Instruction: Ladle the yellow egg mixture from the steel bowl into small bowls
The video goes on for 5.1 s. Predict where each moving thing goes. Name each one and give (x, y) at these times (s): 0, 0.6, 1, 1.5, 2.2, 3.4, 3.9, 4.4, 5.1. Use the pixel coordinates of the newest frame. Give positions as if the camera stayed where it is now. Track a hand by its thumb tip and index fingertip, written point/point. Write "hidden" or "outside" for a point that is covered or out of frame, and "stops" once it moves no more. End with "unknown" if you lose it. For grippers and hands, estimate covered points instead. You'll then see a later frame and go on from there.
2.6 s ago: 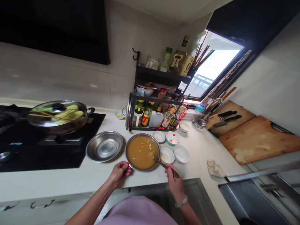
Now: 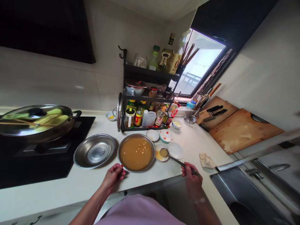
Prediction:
steel ladle with black handle: (177, 161) (158, 166) (161, 164) (174, 160) (162, 161) (174, 160) (158, 163) (165, 162) (173, 160)
right hand: (186, 163)/(184, 163) (166, 174)/(162, 171) (169, 163)/(168, 164) (183, 161)/(182, 161) (169, 171)/(166, 168) (182, 166)/(180, 164) (164, 168)/(161, 166) (174, 164)/(173, 164) (179, 170)/(176, 167)

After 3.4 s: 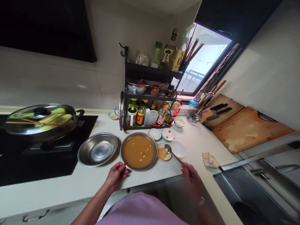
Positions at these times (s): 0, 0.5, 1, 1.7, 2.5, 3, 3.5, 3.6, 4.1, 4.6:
steel ladle with black handle: (177, 159) (160, 163) (167, 161) (176, 160) (158, 159) (161, 161) (168, 159) (172, 160) (180, 162) (163, 160)
right hand: (185, 166)/(183, 164) (167, 167)/(164, 165) (177, 163)/(176, 163) (182, 170)/(179, 166) (166, 161)/(163, 160) (168, 162)/(166, 161) (178, 161)/(176, 161) (182, 161)/(180, 161) (187, 167)/(185, 164) (168, 169)/(164, 165)

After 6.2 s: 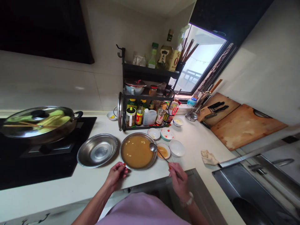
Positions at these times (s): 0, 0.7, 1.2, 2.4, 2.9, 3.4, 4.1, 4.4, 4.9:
steel ladle with black handle: (164, 158) (164, 159) (178, 159) (161, 161) (178, 158) (172, 156) (164, 158) (171, 157) (177, 157)
right hand: (173, 168)/(168, 164) (173, 161)/(171, 161) (187, 160)/(186, 160) (171, 161)/(170, 162) (187, 159)/(185, 160) (180, 170)/(175, 165) (173, 159)/(172, 160) (181, 159)/(180, 160) (184, 165)/(182, 162)

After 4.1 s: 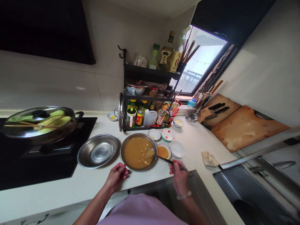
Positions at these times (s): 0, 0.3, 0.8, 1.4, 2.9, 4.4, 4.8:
steel ladle with black handle: (165, 159) (172, 159) (178, 159) (160, 163) (186, 157) (191, 159) (188, 157)
right hand: (174, 160)/(173, 161) (182, 160)/(180, 161) (184, 167)/(183, 164) (166, 168)/(163, 166) (190, 168)/(187, 164) (200, 160)/(199, 161) (192, 166)/(190, 163)

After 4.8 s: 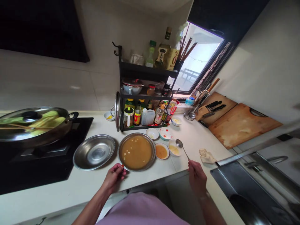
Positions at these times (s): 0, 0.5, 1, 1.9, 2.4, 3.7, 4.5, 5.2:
steel ladle with black handle: (186, 156) (155, 160) (163, 157) (180, 153) (149, 160) (181, 156) (183, 153) (155, 160)
right hand: (190, 164)/(188, 162) (160, 166)/(157, 164) (172, 157)/(171, 158) (185, 165)/(182, 161) (153, 165)/(148, 164) (191, 156)/(190, 157) (189, 162)/(187, 159) (163, 159)/(162, 160)

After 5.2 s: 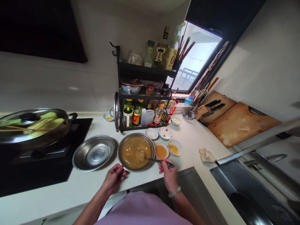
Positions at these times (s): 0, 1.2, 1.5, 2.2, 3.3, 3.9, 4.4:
steel ladle with black handle: (155, 160) (180, 155) (191, 155) (159, 157) (174, 154) (186, 154) (148, 162)
right hand: (163, 159)/(161, 160) (191, 156)/(190, 157) (199, 156)/(199, 158) (165, 163)/(162, 161) (184, 155)/(182, 156) (189, 161)/(188, 159) (154, 167)/(150, 166)

